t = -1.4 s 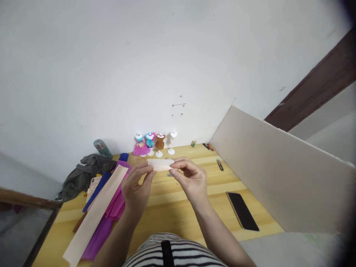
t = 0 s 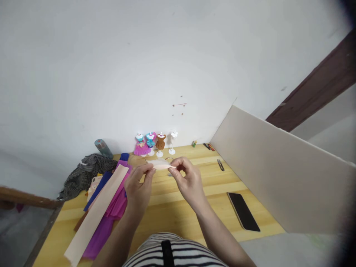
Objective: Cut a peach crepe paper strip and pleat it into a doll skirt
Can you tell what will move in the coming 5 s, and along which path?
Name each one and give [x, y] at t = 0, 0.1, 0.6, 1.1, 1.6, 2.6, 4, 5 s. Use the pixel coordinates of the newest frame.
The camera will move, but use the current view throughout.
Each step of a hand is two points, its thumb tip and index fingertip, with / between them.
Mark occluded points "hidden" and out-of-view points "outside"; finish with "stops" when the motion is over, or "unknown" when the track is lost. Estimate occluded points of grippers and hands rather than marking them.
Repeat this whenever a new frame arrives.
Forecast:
pleated peach crepe paper strip: [161, 165] [160, 164] [161, 156] [160, 158] [163, 162] [162, 172] [159, 170] [160, 167]
left hand: [152, 169]/[153, 167] [152, 169]/[152, 168] [153, 173]/[154, 172] [154, 174]/[155, 172] [155, 175]/[158, 174] [166, 185]/[160, 167] [159, 179]/[156, 176] [155, 177]/[153, 173]
right hand: [171, 167]/[172, 170] [170, 167]/[173, 170] [173, 171]/[177, 174] [173, 174]/[175, 171] [170, 175]/[169, 172] [167, 177]/[169, 179] [164, 178]/[166, 180] [168, 175]/[170, 173]

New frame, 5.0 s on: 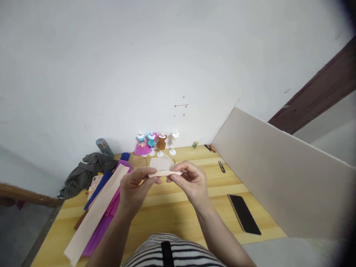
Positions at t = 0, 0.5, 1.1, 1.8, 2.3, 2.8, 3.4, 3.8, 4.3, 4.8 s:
pleated peach crepe paper strip: [162, 168] [163, 166] [163, 165] [162, 166] [164, 172] [158, 170] [154, 172] [149, 169] [154, 163] [157, 161]
left hand: [157, 177]/[155, 173] [155, 176]/[155, 172] [156, 174]/[156, 171] [154, 173]/[155, 170] [153, 180]/[160, 180] [153, 185]/[160, 187] [148, 188]/[152, 190] [143, 183]/[144, 182] [150, 175]/[149, 172] [152, 174]/[151, 170]
right hand: [171, 176]/[172, 174] [172, 172]/[175, 173] [173, 172]/[177, 175] [172, 172]/[175, 175] [171, 168]/[170, 155] [164, 167]/[164, 159] [160, 162]/[161, 154] [165, 158]/[167, 153] [157, 181]/[159, 162] [164, 175]/[163, 170]

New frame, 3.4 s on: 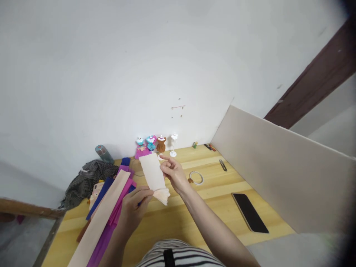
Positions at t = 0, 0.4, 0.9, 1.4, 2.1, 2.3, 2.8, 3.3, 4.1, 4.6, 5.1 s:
pleated peach crepe paper strip: [155, 177] [150, 174] [155, 167] [157, 165] [158, 165] [159, 164] [160, 162] [163, 170] [161, 165] [161, 163] [162, 160]
left hand: [150, 194]/[154, 196] [144, 189]/[145, 188] [151, 181]/[150, 177] [153, 180]/[152, 176] [156, 179]/[153, 175] [157, 179]/[155, 175] [157, 179]/[156, 174] [159, 180]/[158, 177] [154, 176]/[154, 169] [154, 176]/[154, 174] [156, 177]/[154, 175]
right hand: [161, 166]/[161, 158] [165, 161]/[167, 156] [158, 187]/[159, 167] [165, 179]/[164, 175] [168, 177]/[165, 173] [169, 177]/[167, 174] [171, 176]/[173, 176] [172, 174]/[176, 177] [170, 174]/[168, 169] [171, 172]/[171, 175] [170, 175]/[173, 177]

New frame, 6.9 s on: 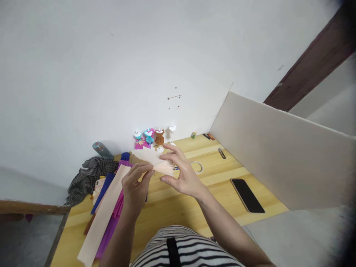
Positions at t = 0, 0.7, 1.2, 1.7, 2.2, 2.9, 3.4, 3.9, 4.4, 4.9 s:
pleated peach crepe paper strip: [156, 160] [157, 160] [156, 162] [157, 161] [159, 159] [159, 158] [159, 156] stops
left hand: [151, 171]/[154, 169] [151, 171]/[152, 169] [150, 171]/[152, 168] [150, 170]/[151, 168] [151, 170]/[153, 168] [151, 169]/[152, 169] [153, 169]/[149, 168] [155, 171]/[152, 172] [159, 171]/[155, 164] [158, 172]/[155, 170]
right hand: [160, 179]/[159, 159] [164, 172]/[165, 169] [166, 167]/[168, 168] [166, 168]/[168, 170] [169, 167]/[166, 164] [169, 165]/[166, 166] [168, 165]/[169, 167] [169, 168]/[171, 169] stops

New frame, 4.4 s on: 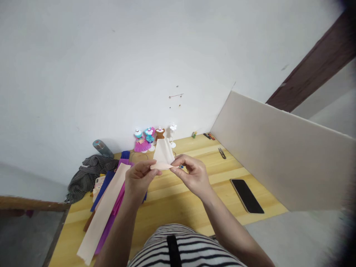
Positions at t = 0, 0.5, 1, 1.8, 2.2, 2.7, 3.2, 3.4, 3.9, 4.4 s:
left hand: [159, 170]/[155, 163] [157, 171]/[155, 169] [157, 172]/[156, 172] [152, 168]/[155, 165] [153, 167]/[152, 165] [154, 168]/[152, 166] [154, 168]/[154, 162] [153, 167]/[154, 162] [152, 166]/[153, 165] [153, 168]/[151, 165]
right hand: [172, 167]/[174, 169] [171, 166]/[174, 167] [170, 167]/[176, 170] [170, 164]/[166, 162] [170, 163]/[169, 165] [169, 164]/[170, 165] [170, 165]/[167, 162] [170, 164]/[166, 159] [169, 163]/[166, 162] [169, 163]/[169, 165]

